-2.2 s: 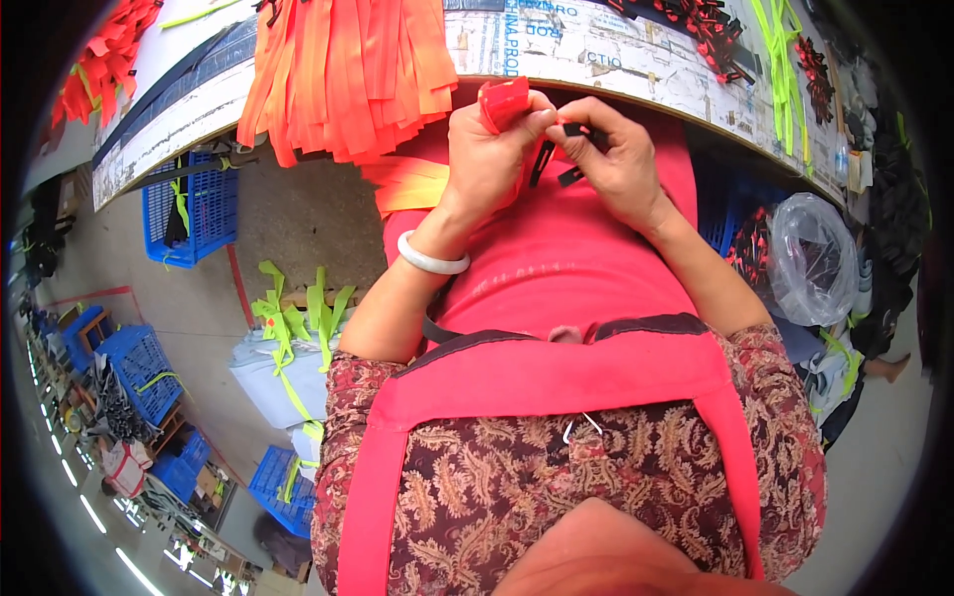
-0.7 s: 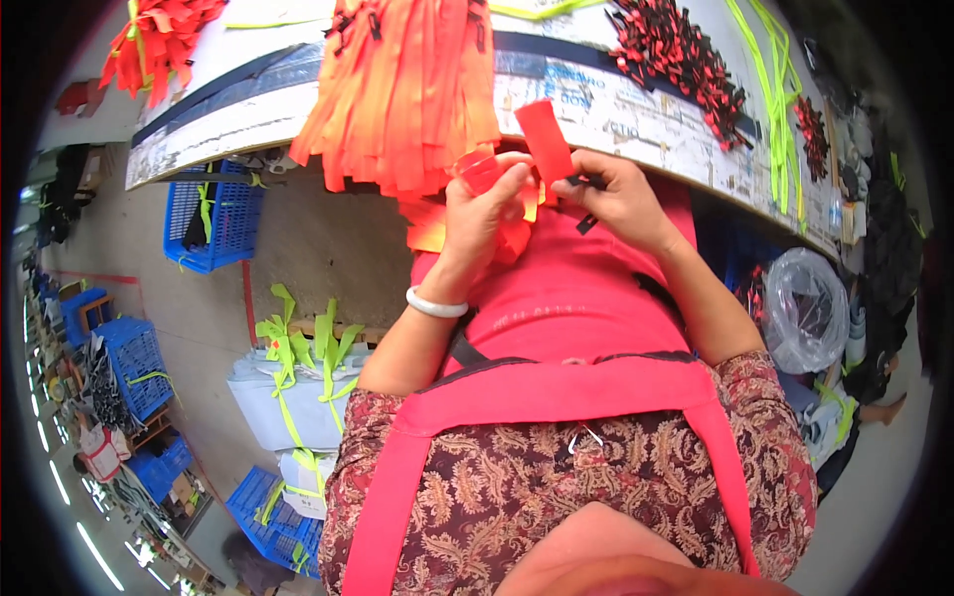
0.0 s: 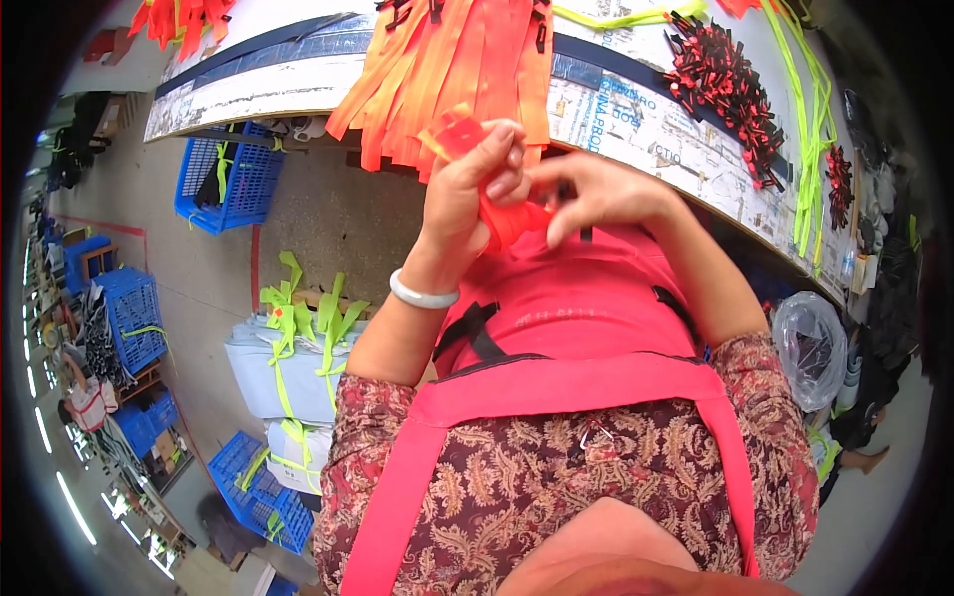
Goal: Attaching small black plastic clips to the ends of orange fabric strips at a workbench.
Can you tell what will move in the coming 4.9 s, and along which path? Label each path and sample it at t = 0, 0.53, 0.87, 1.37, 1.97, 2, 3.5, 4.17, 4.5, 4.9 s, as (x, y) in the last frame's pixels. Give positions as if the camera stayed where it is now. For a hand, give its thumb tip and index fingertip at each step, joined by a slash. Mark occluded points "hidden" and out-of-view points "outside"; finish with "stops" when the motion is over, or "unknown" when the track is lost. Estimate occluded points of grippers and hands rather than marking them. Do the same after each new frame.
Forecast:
bundle of orange fabric strips: (459, 146) (522, 135) (535, 143) (543, 147) (455, 116) (471, 120) (574, 193) (557, 174) (551, 184) (525, 172)
orange fabric strip: (514, 223) hidden hidden hidden (581, 151) (582, 151) hidden (550, 243) (556, 238) (554, 231)
handful of black clips: (569, 197) (568, 225) (627, 145) (632, 155) (651, 157) (648, 160) (612, 218) (638, 204) (640, 201) (623, 197)
left hand: (497, 131)/(519, 132) (555, 154)/(564, 159) (561, 170)/(567, 178) (570, 167)/(577, 174) (515, 115)/(529, 119) (528, 124)/(540, 127) (586, 194)/(584, 187) (582, 209)/(587, 200) (577, 208)/(579, 201) (562, 197)/(568, 187)
right hand: (539, 230)/(511, 193) (541, 243)/(538, 214) (589, 137)/(585, 135) (588, 133)/(589, 117) (611, 130)/(606, 138) (606, 134)/(602, 142) (584, 185)/(594, 209) (617, 169)/(612, 193) (617, 178)/(603, 189) (598, 184)/(591, 185)

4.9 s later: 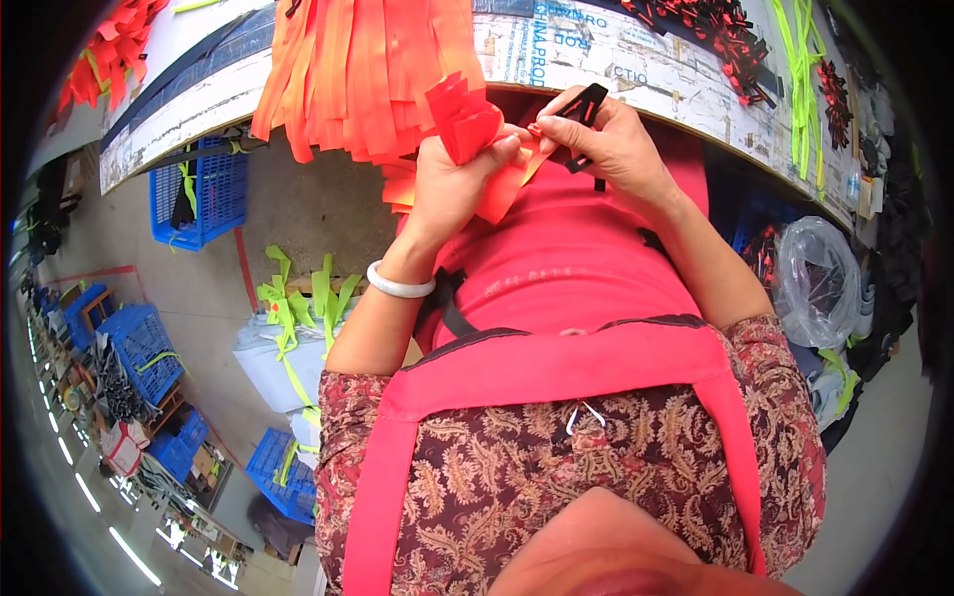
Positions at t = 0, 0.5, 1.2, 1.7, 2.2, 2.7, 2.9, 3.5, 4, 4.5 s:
bundle of orange fabric strips: (465, 122) (483, 126) (488, 118) (462, 118) (439, 120) (422, 114) (424, 112) (430, 110) (450, 125) (479, 164)
handful of black clips: (584, 131) (581, 136) (576, 159) (565, 177) (581, 153) (555, 161) (556, 163) (557, 165) (550, 157) (569, 174)
black clip with red head: hidden hidden hidden hidden (523, 173) (502, 180) (506, 182) (515, 188) (520, 175) (538, 200)
left hand: (512, 141)/(519, 129) (524, 148)/(528, 145) (527, 153)/(530, 143) (513, 143)/(519, 132) (499, 138)/(502, 127) (486, 140)/(493, 130) (487, 144)/(494, 135) (495, 146)/(502, 146) (502, 151)/(499, 146) (510, 178)/(511, 159)
right hand: (551, 121)/(544, 123) (544, 132)/(539, 128) (539, 154)/(531, 141) (542, 153)/(521, 139) (533, 129)/(521, 130) (520, 149)/(520, 149) (519, 155)/(525, 154) (518, 153)/(522, 155) (524, 135)/(521, 135) (534, 165)/(524, 144)

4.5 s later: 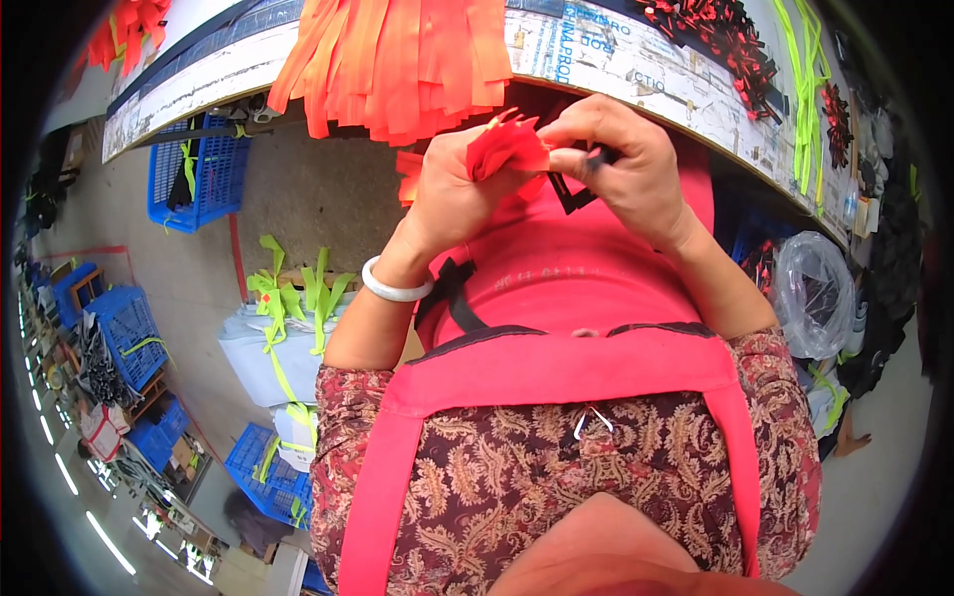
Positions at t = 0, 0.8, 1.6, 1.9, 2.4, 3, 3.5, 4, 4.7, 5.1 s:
bundle of orange fabric strips: (504, 149) (463, 182) (496, 183) (486, 144) (459, 135) (447, 128) (452, 127) (457, 122) (459, 121) (486, 133)
orange fabric strip: (531, 182) (551, 130) (540, 126) (543, 117) (548, 120) (542, 162) (544, 167) (536, 171) (539, 175) (544, 180)
handful of black clips: (593, 164) (566, 197) (565, 189) (611, 164) (586, 175) (588, 180) (589, 185) (585, 183) (586, 184) (579, 179)
black clip with red head: (560, 188) hidden hidden (544, 189) (526, 185) (513, 188) (523, 193) (532, 194) (529, 190) (543, 191)
left hand: (534, 165)/(536, 147) (528, 183)/(544, 164) (524, 177)/(536, 162) (518, 170)/(527, 155) (522, 156)/(528, 138) (510, 152)/(515, 137) (517, 153)/(521, 141) (516, 153)/(519, 149) (515, 151)/(520, 146) (534, 170)/(532, 156)
right hand: (559, 153)/(551, 132) (556, 189)/(548, 164) (560, 178)/(546, 155) (564, 160)/(564, 144) (554, 157)/(552, 149) (552, 164)/(545, 160) (548, 170)/(545, 167) (547, 165)/(543, 168) (546, 159)/(545, 162) (550, 154)/(543, 150)

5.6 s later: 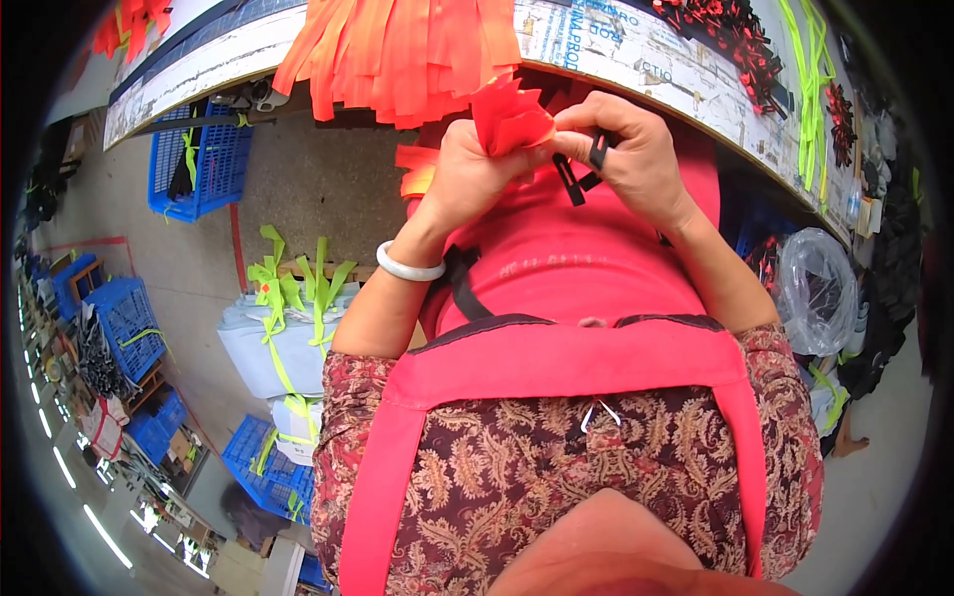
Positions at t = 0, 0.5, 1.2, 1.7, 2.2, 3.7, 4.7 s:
bundle of orange fabric strips: (510, 116) (497, 116) (491, 121) (503, 105) (512, 106) (485, 101) (509, 117)
orange fabric strip: (560, 110) (558, 101) (558, 99) (563, 99) (564, 99) (554, 138) (562, 105)
black clip with red head: (568, 177) (548, 173) (544, 173) (547, 173) (548, 174) (545, 163) (548, 184)
left hand: (546, 151)/(545, 137) (539, 149)/(540, 127) (538, 154)/(543, 136) (545, 143)/(546, 126) (549, 140)/(550, 129) (537, 134)/(535, 127) (547, 151)/(551, 141)
right hand: (558, 136)/(553, 123) (550, 144)/(553, 124) (550, 145)/(553, 123) (552, 142)/(558, 122) (553, 145)/(560, 126) (560, 135)/(557, 137) (557, 156)/(555, 133)

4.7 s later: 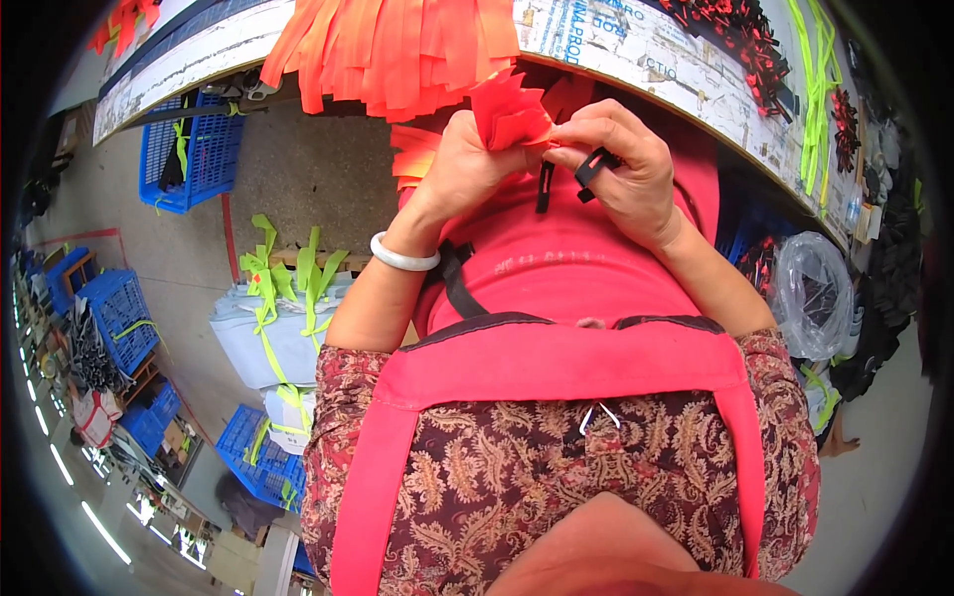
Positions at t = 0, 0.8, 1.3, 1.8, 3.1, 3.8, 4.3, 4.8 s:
bundle of orange fabric strips: (507, 112) (530, 124) (534, 105) (523, 98) (514, 93) (494, 89) (498, 65) (344, 110)
orange fabric strip: (563, 101) (574, 98) (581, 97) (571, 97) (582, 96) (574, 143) (565, 136) (507, 19)
handful of black clips: (592, 168) (587, 166) (598, 160) (603, 154) (598, 153) (615, 149) (588, 171) outside
black clip with red head: (546, 183) (536, 183) (547, 175) (552, 171) (547, 157) (566, 166) (533, 53) outside
left hand: (546, 148)/(550, 138) (546, 153)/(551, 137) (559, 139)/(568, 134) (555, 134)/(559, 128) (565, 118)/(564, 109) (563, 131)/(559, 123) (563, 101)/(562, 99) (424, 89)/(429, 86)
right hand: (556, 155)/(555, 131) (561, 155)/(564, 139) (567, 149)/(566, 130) (571, 142)/(571, 123) (574, 139)/(579, 131) (585, 121)/(587, 125) (549, 160)/(544, 146) outside

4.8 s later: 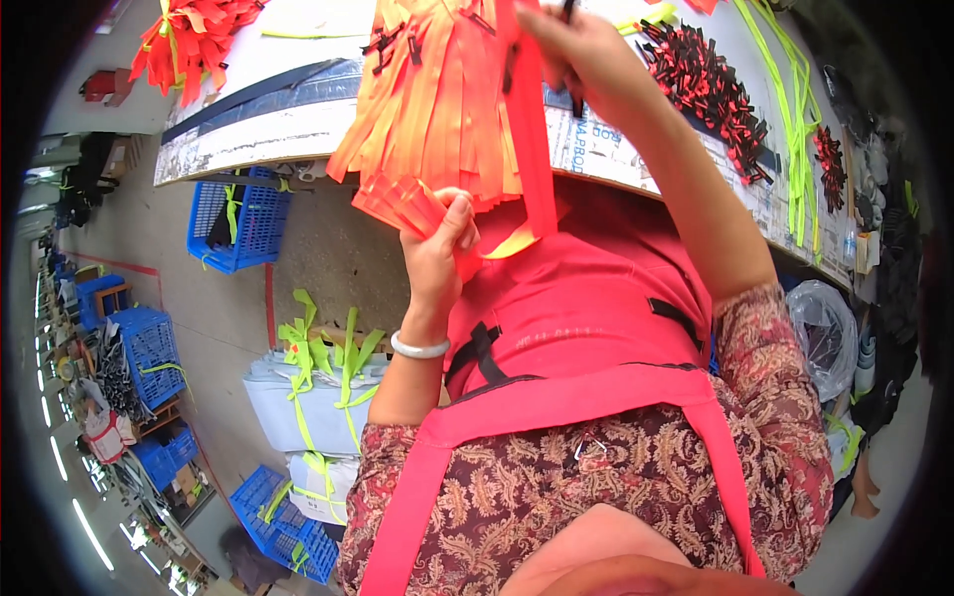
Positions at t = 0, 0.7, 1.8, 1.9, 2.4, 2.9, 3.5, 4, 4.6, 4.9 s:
bundle of orange fabric strips: (405, 207) (504, 171) (491, 184) (500, 185) (499, 168) (551, 216) (475, 170) (507, 179) (527, 186) (526, 193)
orange fabric strip: (529, 142) (520, 109) hidden hidden hidden hidden hidden hidden hidden hidden
orange fabric strip: hidden (551, 235) (555, 265) (552, 273) (553, 248) (547, 245) (541, 243) (547, 235) (542, 243) (541, 249)
handful of black clips: (572, 74) (564, 180) (608, 196) (603, 206) (583, 192) (586, 214) (603, 220) (605, 194) (601, 210) (592, 217)
black clip with red head: hidden hidden hidden hidden hidden hidden (535, 169) (574, 166) (562, 212) (546, 217)
left hand: (467, 196)/(471, 193) (546, 199)/(547, 189) (529, 200)/(537, 207) (529, 208)/(537, 214) (541, 195)/(542, 181) (541, 201)/(543, 186) (526, 172)/(525, 173) (540, 189)/(545, 176) (550, 188)/(553, 187) (550, 199)/(553, 189)
right hand: (522, 22)/(533, 47) (531, 170)/(529, 161) (578, 183)/(562, 189) (577, 188)/(560, 193) (556, 179)/(558, 186) (550, 192)/(546, 207) (561, 181)/(543, 186) (585, 146)/(565, 146) (563, 174)/(559, 179) (561, 177)/(558, 186)

